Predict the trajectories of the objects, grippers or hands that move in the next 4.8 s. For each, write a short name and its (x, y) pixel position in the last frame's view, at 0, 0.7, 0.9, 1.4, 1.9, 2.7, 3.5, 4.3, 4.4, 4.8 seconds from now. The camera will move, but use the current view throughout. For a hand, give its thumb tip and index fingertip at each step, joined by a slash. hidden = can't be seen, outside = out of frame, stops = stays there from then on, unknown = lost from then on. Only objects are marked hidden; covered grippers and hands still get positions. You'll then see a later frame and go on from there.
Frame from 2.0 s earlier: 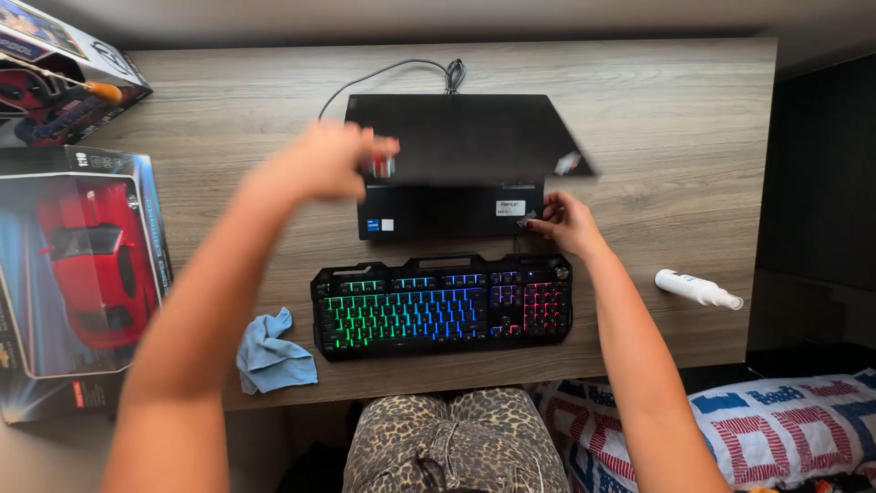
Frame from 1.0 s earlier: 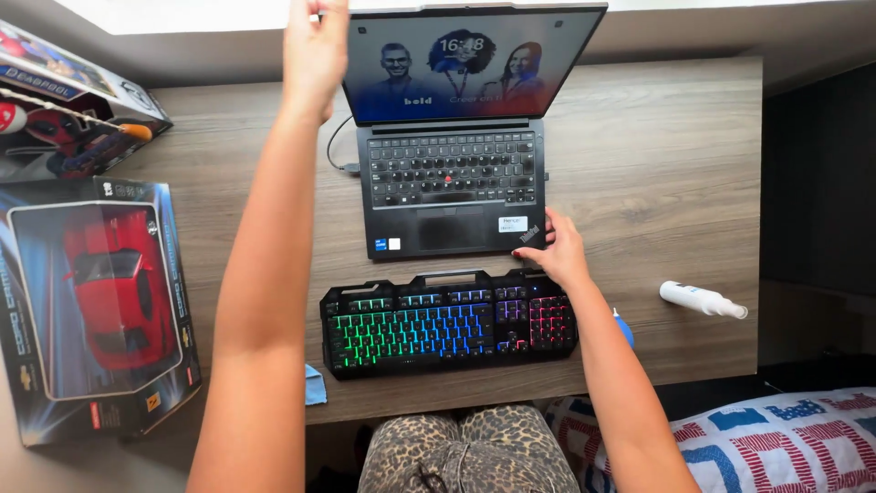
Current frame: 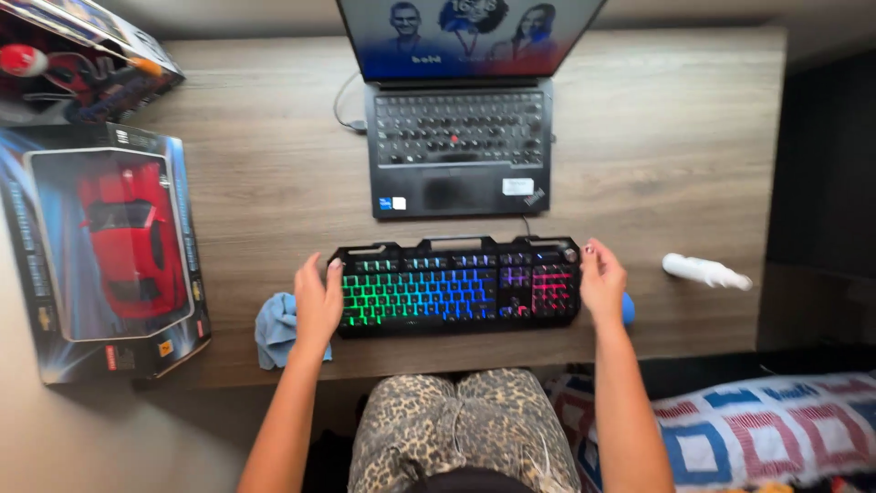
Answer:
black laptop: (460, 112) (460, 112) (458, 112) (454, 103) (454, 96) (457, 119) stops
black RGB backlit keyboard: (456, 288) (470, 275) (467, 275) stops
light blue cloth: (278, 330) (278, 330) (278, 330) (278, 330) (278, 330) (278, 330) (295, 326) (512, 320) (557, 317) (694, 436)
blue rubber air blower: (628, 310) (628, 310) (628, 310) (628, 310) (628, 310) (628, 310) (622, 296) (641, 375) (645, 400) (652, 457)
left hand: (336, 264)/(319, 255) (360, 239)/(339, 232) (389, 222)/(371, 178) (389, 214)/(364, 162) (392, 212)/(365, 161) (347, 260)/(335, 251) (300, 335)/(278, 312) (534, 379)/(552, 332) (557, 361)/(600, 335) (702, 430)/(722, 410)
right hand: (586, 248)/(589, 240) (576, 221)/(593, 207) (525, 209)/(547, 175) (526, 206)/(550, 150) (524, 208)/(549, 149) (583, 238)/(605, 237) (600, 290)/(619, 279) (635, 379)/(655, 366) (644, 406)/(662, 393) (682, 472)/(689, 457)

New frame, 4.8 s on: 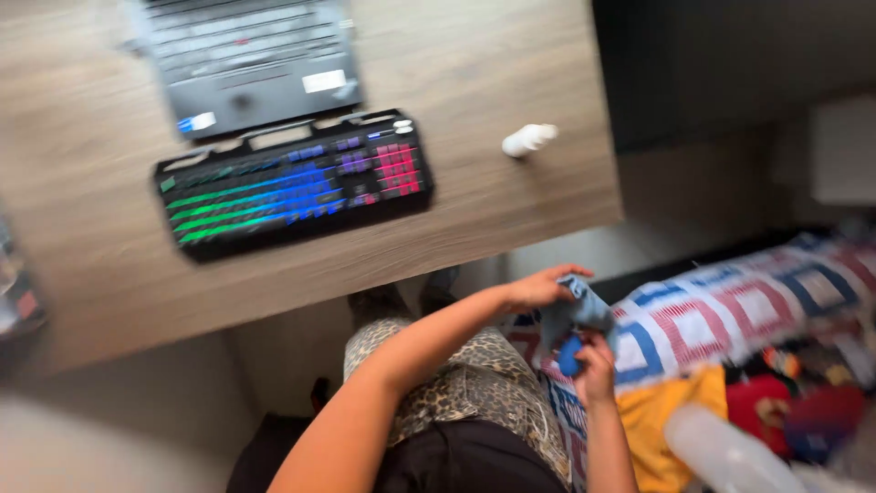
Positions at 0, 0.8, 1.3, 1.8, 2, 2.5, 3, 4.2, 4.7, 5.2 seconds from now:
light blue cloth: (575, 310) (241, 282) (91, 335) (368, 251) (450, 215) (482, 121) (533, 355) outside stops
white spray bottle: (528, 140) (528, 140) (528, 140) (528, 140) (528, 140) (621, 285) (499, 478) outside outside outside
blue rubber air blower: (569, 355) (411, 280) (327, 304) (492, 278) (539, 165) (615, 307) hidden outside outside outside
left hand: (575, 298)/(593, 275) (246, 294)/(232, 269) (114, 327)/(95, 316) (390, 282)/(406, 276) (473, 248)/(498, 226) (507, 164)/(536, 145) (574, 347)/(581, 356) outside outside outside
right hand: (577, 351)/(582, 335) (394, 284)/(400, 272) (305, 307)/(308, 293) (492, 254)/(495, 253) (507, 158)/(557, 131) (610, 277)/(635, 283) (513, 476)/(511, 483) outside outside outside

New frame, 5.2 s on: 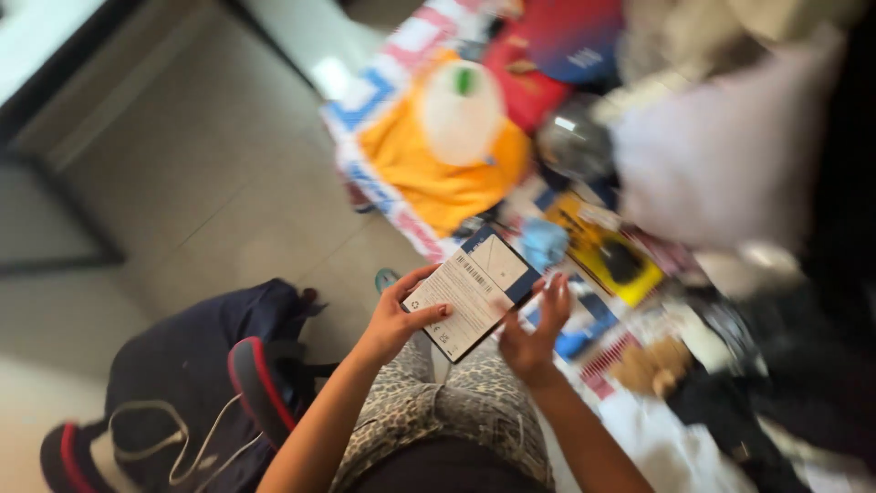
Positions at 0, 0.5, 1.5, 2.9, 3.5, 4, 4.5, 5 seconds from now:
small blue box with white label: (469, 294) (193, 243) outside outside (44, 150) (177, 230) (360, 270) (479, 275)
black and silver computer mouse: (476, 226) (476, 226) (476, 226) (476, 226) (476, 226) (476, 226) (476, 226) (487, 200)
left hand: (452, 313)/(444, 265) (92, 264)/(138, 239) outside outside outside (108, 203)/(161, 191) (307, 243)/(343, 234) (472, 235)/(495, 198)
right hand: (504, 309)/(511, 291) (206, 250)/(186, 208) outside outside outside/(42, 162) (142, 256)/(180, 259) (345, 275)/(363, 279) (483, 270)/(498, 292)

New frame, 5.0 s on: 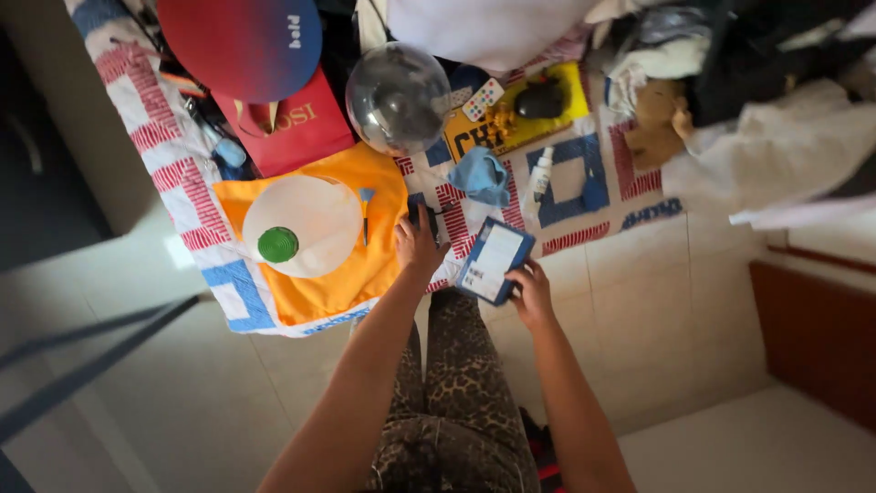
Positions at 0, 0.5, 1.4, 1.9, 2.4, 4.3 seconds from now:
small blue box with white label: (494, 260) (500, 217) (497, 209) (497, 209) (497, 209) hidden
black and silver computer mouse: (420, 216) (416, 266) (296, 484) (390, 355) (394, 322) (311, 488)
clear plasma globe on black base: (398, 100) (398, 100) (398, 100) (398, 100) (398, 100) (280, 401)
thin black cable: hidden (431, 209) (431, 209) (413, 175) (419, 245) hidden
left hand: (450, 248)/(422, 206) (435, 286)/(405, 258) (320, 478)/(299, 464) (397, 348)/(379, 343) (420, 313)/(404, 311) (300, 480)/(306, 473)
right hand: (500, 271)/(524, 256) (487, 252)/(509, 216) (398, 312)/(394, 292) (440, 206)/(445, 212) (456, 300)/(457, 310) (313, 436)/(275, 374)

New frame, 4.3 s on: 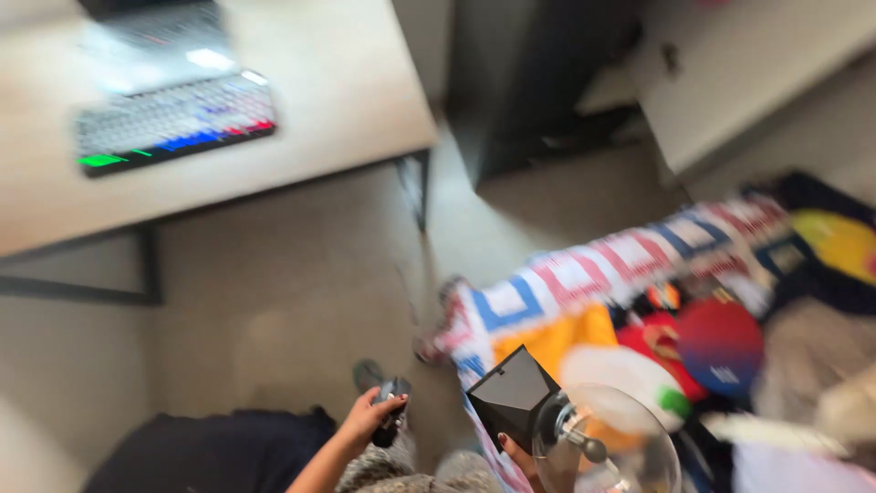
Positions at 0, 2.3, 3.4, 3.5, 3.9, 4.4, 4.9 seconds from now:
black RGB backlit keyboard: (177, 123) (177, 123) (177, 123) (177, 123) (177, 123) (185, 135) (200, 148)
black and silver computer mouse: (390, 407) (268, 140) (236, 85) (231, 80) (302, 109) (305, 87) (304, 89)
clear plasma globe on black base: (575, 431) outside outside stops
left hand: (404, 398)/(397, 397) (266, 126)/(275, 135) (226, 88)/(232, 79) (219, 89)/(223, 72) (211, 146)/(214, 121) (89, 133)/(82, 121) (137, 114)/(122, 117)
right hand: (486, 429)/(536, 395) outside (254, 45)/(260, 66) (226, 57)/(252, 64) (282, 116)/(300, 106) (288, 94)/(309, 69) (240, 95)/(254, 74)

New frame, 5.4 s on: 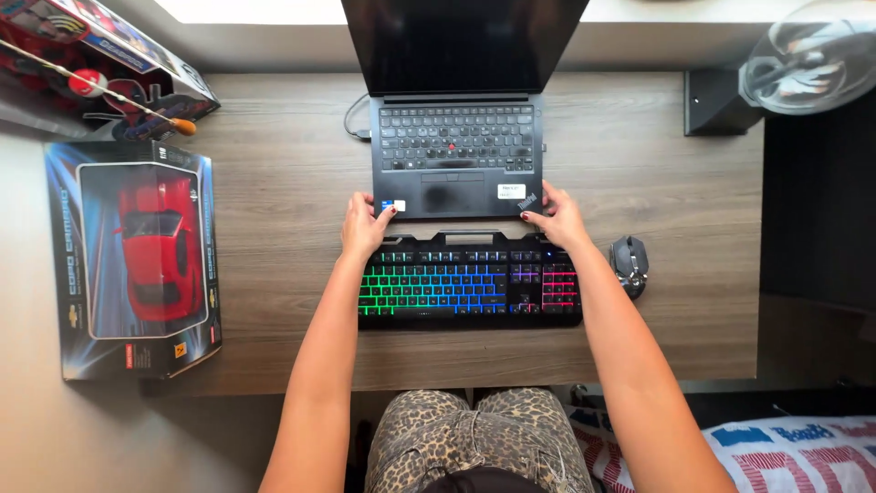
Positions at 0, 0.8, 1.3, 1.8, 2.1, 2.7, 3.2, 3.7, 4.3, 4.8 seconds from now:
black and silver computer mouse: (630, 264) (630, 264) (630, 264) (630, 264) (630, 264) (630, 264) (630, 264) (630, 264) (632, 264) (700, 262)
round red and blue mouse pad: hidden hidden outside outside outside outside outside outside (555, 274) (648, 262)
left hand: (395, 210)/(372, 201) (352, 264)/(338, 258) (489, 335)/(500, 336) outside outside outside outside outside/(707, 476) (500, 308)/(487, 290) (611, 280)/(594, 270)
right hand: (522, 217)/(542, 184) (569, 275)/(577, 270) (570, 381)/(583, 368) outside outside outside outside outside (617, 288)/(669, 253) (683, 279)/(741, 252)

